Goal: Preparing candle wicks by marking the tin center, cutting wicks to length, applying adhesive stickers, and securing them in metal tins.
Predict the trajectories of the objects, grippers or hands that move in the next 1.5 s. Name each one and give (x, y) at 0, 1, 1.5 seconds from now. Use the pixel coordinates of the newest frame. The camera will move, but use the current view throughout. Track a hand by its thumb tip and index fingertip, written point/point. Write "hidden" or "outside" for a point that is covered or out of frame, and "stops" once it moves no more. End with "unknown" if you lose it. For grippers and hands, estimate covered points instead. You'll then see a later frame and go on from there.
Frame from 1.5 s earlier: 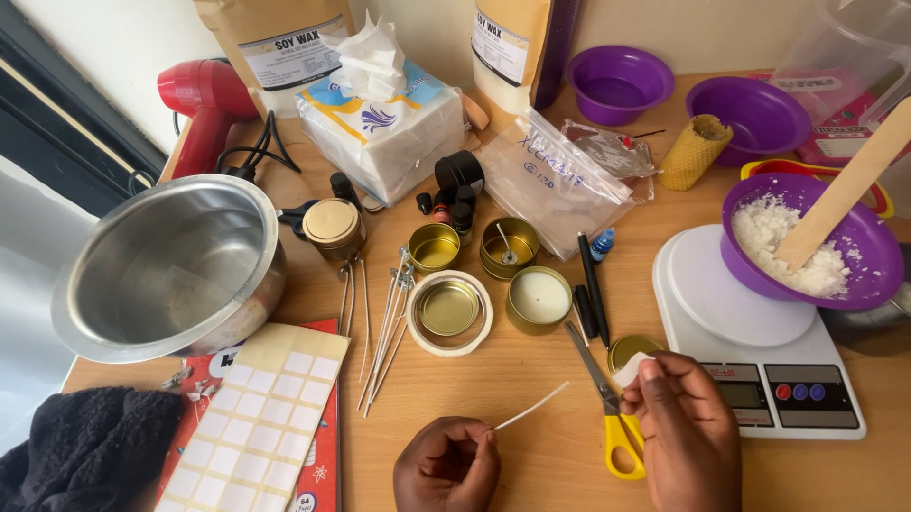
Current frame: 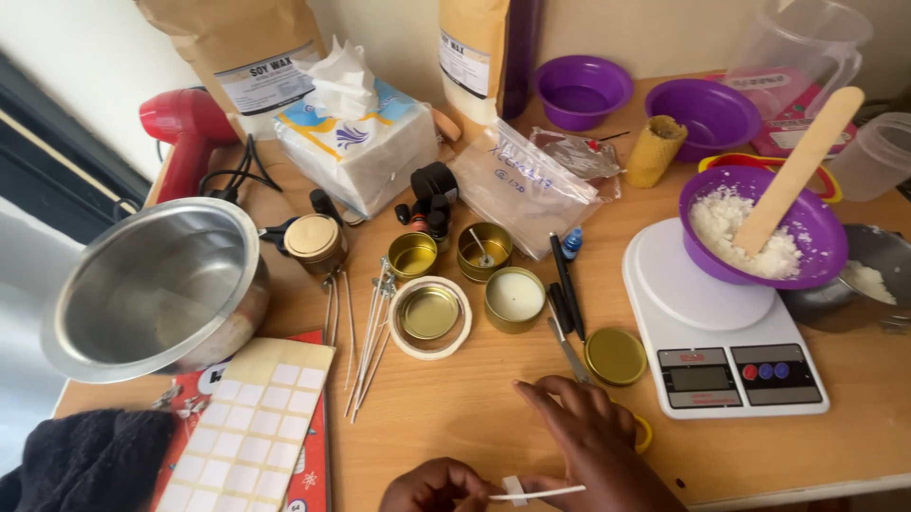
white candle wick: (538, 494) (523, 429) (488, 393)
small white adhesive strip: (514, 491) (502, 459) (499, 450)
left hand: (488, 491)/(485, 500) (481, 452)/(485, 457) (453, 424)/(457, 426)
right hand: (525, 488)/(516, 387) (514, 501)/(500, 450) (502, 505)/(488, 473)

